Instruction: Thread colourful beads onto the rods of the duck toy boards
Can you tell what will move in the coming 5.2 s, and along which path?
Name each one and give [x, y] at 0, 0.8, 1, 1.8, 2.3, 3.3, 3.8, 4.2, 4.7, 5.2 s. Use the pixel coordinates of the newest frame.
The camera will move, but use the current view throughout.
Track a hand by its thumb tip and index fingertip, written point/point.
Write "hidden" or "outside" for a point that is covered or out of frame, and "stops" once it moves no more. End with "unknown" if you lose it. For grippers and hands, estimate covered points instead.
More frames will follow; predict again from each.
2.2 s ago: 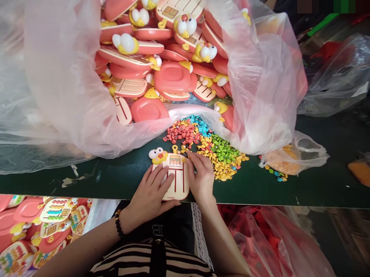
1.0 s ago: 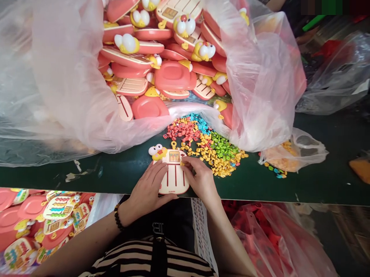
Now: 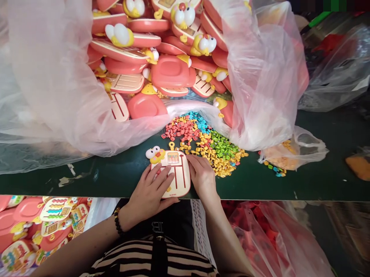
left hand: [176, 197]/[175, 176] [176, 197]/[174, 176] [176, 198]/[171, 174] [178, 199]/[175, 170] [179, 199]/[174, 180] [178, 200]/[172, 179] [174, 195]/[170, 171] [176, 197]/[170, 166] [177, 199]/[176, 171] [177, 197]/[178, 175]
right hand: [189, 162]/[184, 157] [184, 165]/[177, 156] [185, 173]/[177, 163] [195, 159]/[192, 153] [186, 165]/[181, 155] [182, 165]/[177, 162] [179, 163]/[174, 155] [185, 152]/[179, 149] [194, 149]/[191, 146] [186, 154]/[181, 152]

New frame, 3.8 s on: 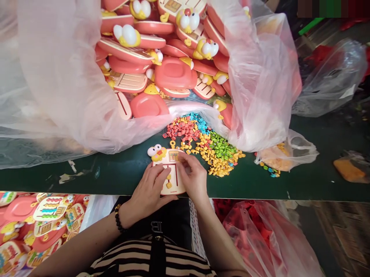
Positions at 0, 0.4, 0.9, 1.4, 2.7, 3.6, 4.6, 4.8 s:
left hand: [175, 192]/[171, 168] [176, 194]/[171, 164] [177, 196]/[177, 169] [178, 195]/[178, 173] [177, 195]/[177, 167] [176, 191]/[176, 169] [182, 189]/[178, 167] [180, 188]/[178, 168]
right hand: [179, 161]/[175, 153] [186, 151]/[180, 147] [194, 148]/[191, 145] [186, 153]/[181, 150] [174, 177]/[173, 159] [209, 131]/[205, 126] [182, 164]/[175, 151] [180, 164]/[174, 151]

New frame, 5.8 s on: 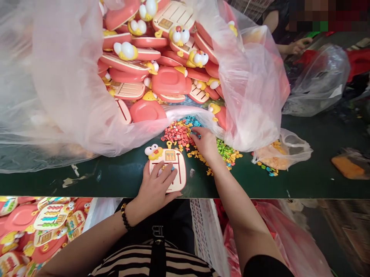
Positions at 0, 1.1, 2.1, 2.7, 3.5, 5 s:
blue bead: [172, 168] [174, 173] [176, 183] stops
left hand: [180, 190]/[177, 172] [177, 190]/[178, 178] [175, 193]/[174, 166] [174, 193]/[181, 164] [177, 194]/[180, 169] [179, 193]/[180, 176]
right hand: [194, 132]/[191, 129] [182, 151]/[177, 150] [179, 174]/[171, 166] [195, 174]/[194, 164] [194, 177]/[187, 170] [196, 137]/[192, 139]

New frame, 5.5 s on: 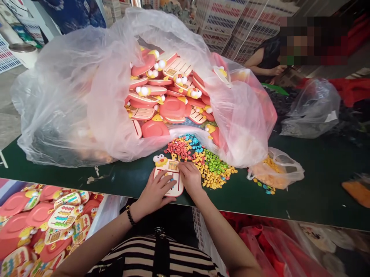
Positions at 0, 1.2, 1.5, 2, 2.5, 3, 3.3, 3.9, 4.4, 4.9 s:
left hand: [174, 198]/[176, 183] [173, 195]/[171, 172] [173, 195]/[171, 171] [175, 195]/[174, 175] [174, 195]/[173, 175] [174, 194]/[172, 171] [174, 195]/[171, 173] [174, 195]/[173, 176] stops
right hand: [179, 166]/[173, 167] [174, 174]/[169, 173] [172, 173]/[169, 172] [193, 149]/[190, 148] [179, 161]/[176, 159] [175, 179]/[169, 168] [189, 179]/[184, 169] [203, 165]/[200, 160] [203, 161]/[200, 159] [176, 172]/[173, 163]

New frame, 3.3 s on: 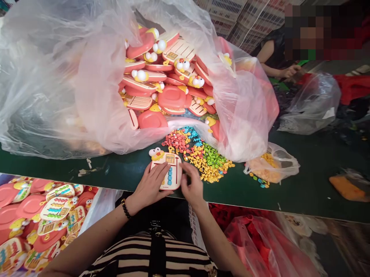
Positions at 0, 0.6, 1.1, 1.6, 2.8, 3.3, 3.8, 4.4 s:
green bead: hidden hidden [203, 154] hidden [177, 178] stops
green bead: hidden hidden hidden hidden [201, 153] [176, 169] [178, 174] [178, 174]
right hand: [188, 173]/[183, 163] [203, 159]/[200, 153] [203, 154]/[200, 153] [175, 165]/[172, 156] [199, 154]/[197, 152] [185, 162]/[180, 162] [201, 156]/[198, 151] [179, 161]/[172, 159]

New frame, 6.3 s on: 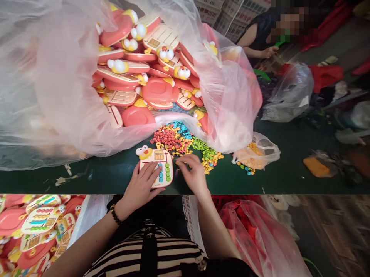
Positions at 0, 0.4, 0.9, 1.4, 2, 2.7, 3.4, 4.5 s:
small yellow plastic piece: hidden hidden [226, 162] [186, 162] [166, 150] hidden hidden hidden
left hand: [163, 184]/[163, 168] [163, 184]/[164, 168] [164, 184]/[163, 169] [164, 185]/[162, 168] [164, 185]/[162, 167] [164, 184]/[163, 166] [165, 185]/[162, 167] [182, 99]/[174, 90]
right hand: [183, 159]/[179, 159] [227, 161]/[224, 159] [228, 160]/[225, 159] [185, 163]/[185, 159] [167, 151]/[164, 149] [168, 155]/[162, 148] [173, 153]/[161, 149] [203, 181]/[196, 173]

